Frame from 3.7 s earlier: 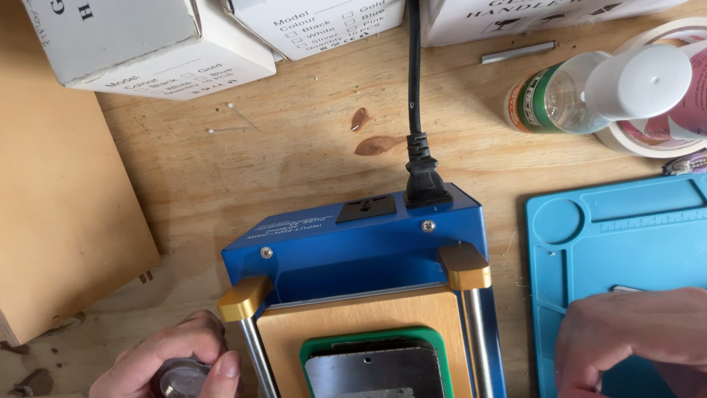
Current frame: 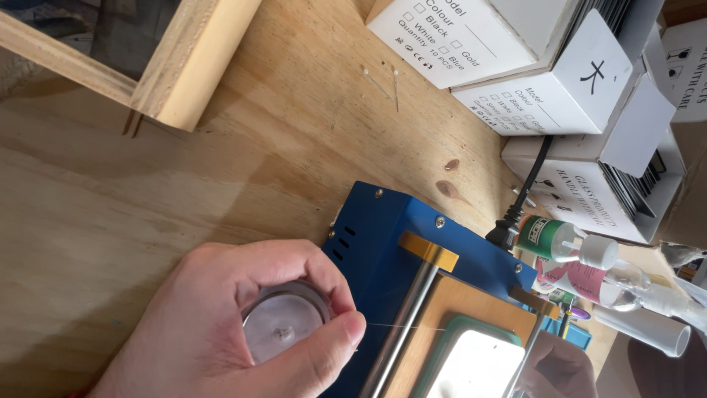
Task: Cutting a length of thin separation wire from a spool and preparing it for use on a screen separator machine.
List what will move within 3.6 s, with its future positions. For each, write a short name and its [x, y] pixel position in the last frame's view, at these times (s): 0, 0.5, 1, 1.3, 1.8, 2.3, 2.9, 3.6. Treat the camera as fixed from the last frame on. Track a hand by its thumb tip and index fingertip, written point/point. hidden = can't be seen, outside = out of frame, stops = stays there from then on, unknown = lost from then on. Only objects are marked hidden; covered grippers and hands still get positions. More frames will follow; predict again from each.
small round wire spool: [284, 326] [299, 339] [227, 332] [140, 325] [169, 322] [152, 322] [192, 337] [261, 341]
thin separation wire: [407, 327] [412, 332] [337, 330] [368, 354] hidden hidden [463, 392] [511, 390]
left hand: [359, 319]/[339, 343] [368, 336]/[350, 345] [285, 333]/[269, 347] [208, 336]/[198, 343] [221, 322]/[202, 335] [200, 323]/[185, 335] [242, 334]/[224, 336] [331, 329]/[310, 339]

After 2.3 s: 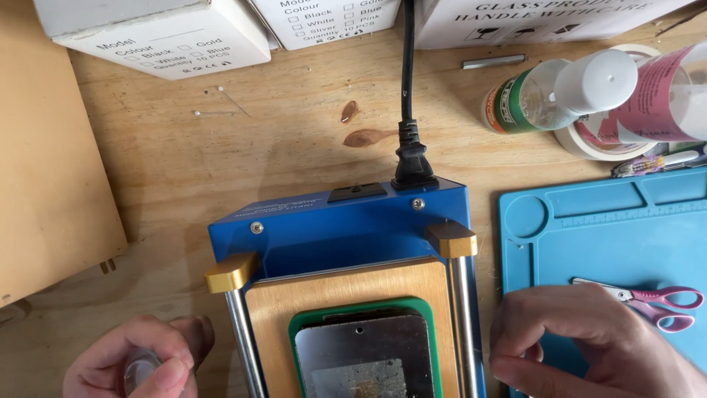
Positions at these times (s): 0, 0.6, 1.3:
small round wire spool: [143, 374] [167, 376] [183, 372]
left hand: [187, 360]/[181, 371] [213, 358]/[208, 363] [222, 346]/[230, 355]
right hand: [488, 364]/[509, 376] [498, 372]/[519, 382] [546, 347]/[552, 348]

